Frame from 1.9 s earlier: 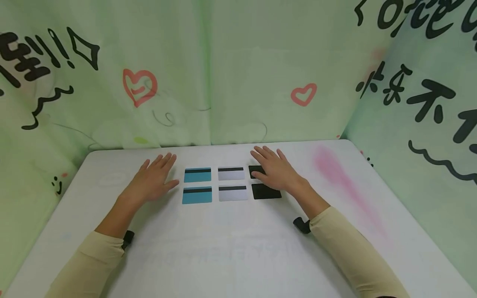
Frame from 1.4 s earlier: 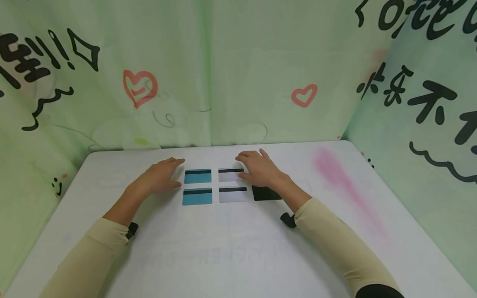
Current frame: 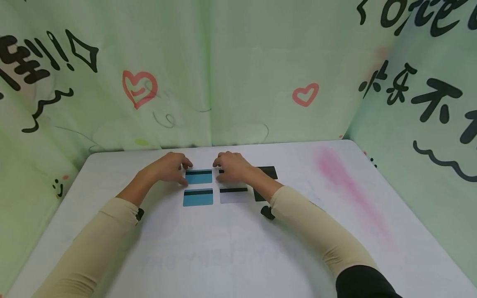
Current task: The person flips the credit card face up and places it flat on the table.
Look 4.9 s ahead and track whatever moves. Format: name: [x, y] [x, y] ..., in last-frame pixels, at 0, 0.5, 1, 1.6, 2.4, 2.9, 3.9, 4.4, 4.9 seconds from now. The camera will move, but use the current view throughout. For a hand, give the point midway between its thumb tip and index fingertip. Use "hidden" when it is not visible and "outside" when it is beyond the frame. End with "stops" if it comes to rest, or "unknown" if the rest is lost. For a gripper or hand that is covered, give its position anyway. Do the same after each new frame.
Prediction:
right hand: [223, 172] [218, 174] [218, 175] [217, 175] [214, 176] stops

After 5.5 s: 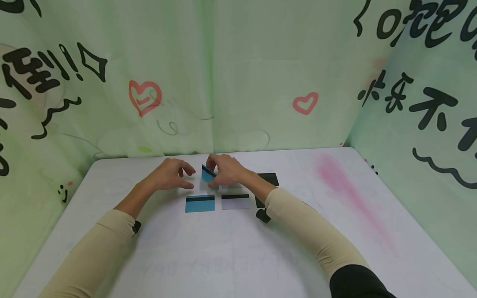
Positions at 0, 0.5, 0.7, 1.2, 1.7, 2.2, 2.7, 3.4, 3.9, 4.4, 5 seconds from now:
blue VIP card: [208, 175] [205, 174] [203, 173] [202, 171] [202, 170] [202, 176] [200, 179] [200, 181] stops

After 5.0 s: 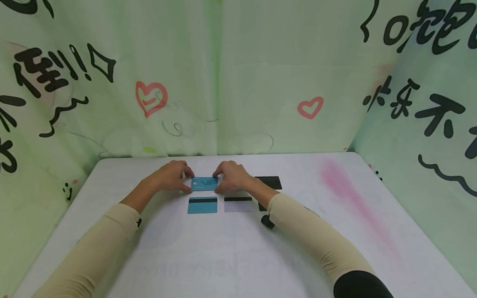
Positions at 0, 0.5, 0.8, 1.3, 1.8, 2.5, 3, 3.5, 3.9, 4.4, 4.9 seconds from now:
left hand: [201, 184] [200, 184] [200, 183] [197, 187] [195, 192] [198, 203] stops
right hand: [221, 183] [221, 182] [221, 182] [222, 182] [224, 188] [221, 201] stops

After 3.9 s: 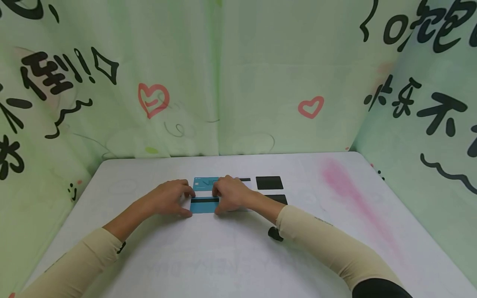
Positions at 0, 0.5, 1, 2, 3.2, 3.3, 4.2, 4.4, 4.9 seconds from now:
left hand: [200, 205] [201, 205] [201, 205] [200, 205] [200, 203] [201, 203] [205, 203] stops

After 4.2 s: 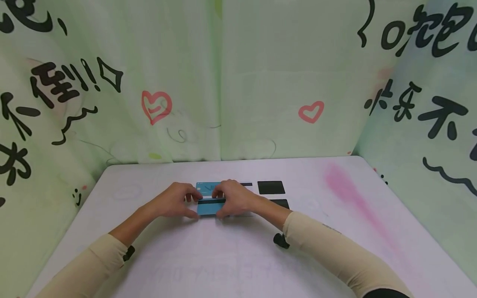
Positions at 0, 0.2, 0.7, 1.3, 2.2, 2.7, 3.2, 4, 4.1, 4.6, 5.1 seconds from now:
blue VIP card: [211, 207] [212, 207] [213, 204] [214, 204] [213, 199] [214, 196] [210, 197] [208, 200] [208, 202] [207, 205] [206, 206]
right hand: [222, 205] [221, 204] [220, 204] [219, 203] [218, 197] [221, 194] [221, 193] [222, 199] [222, 200] [222, 204] [222, 205]

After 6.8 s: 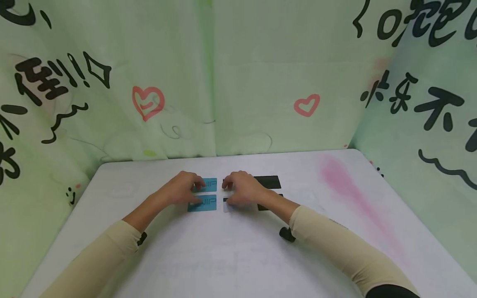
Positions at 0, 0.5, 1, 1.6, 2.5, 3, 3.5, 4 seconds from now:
left hand: [210, 193] [226, 186] [232, 184] [234, 185] [235, 185] [234, 183] stops
right hand: [233, 193] [246, 184] [251, 183] [252, 184] [252, 183] [251, 181] stops

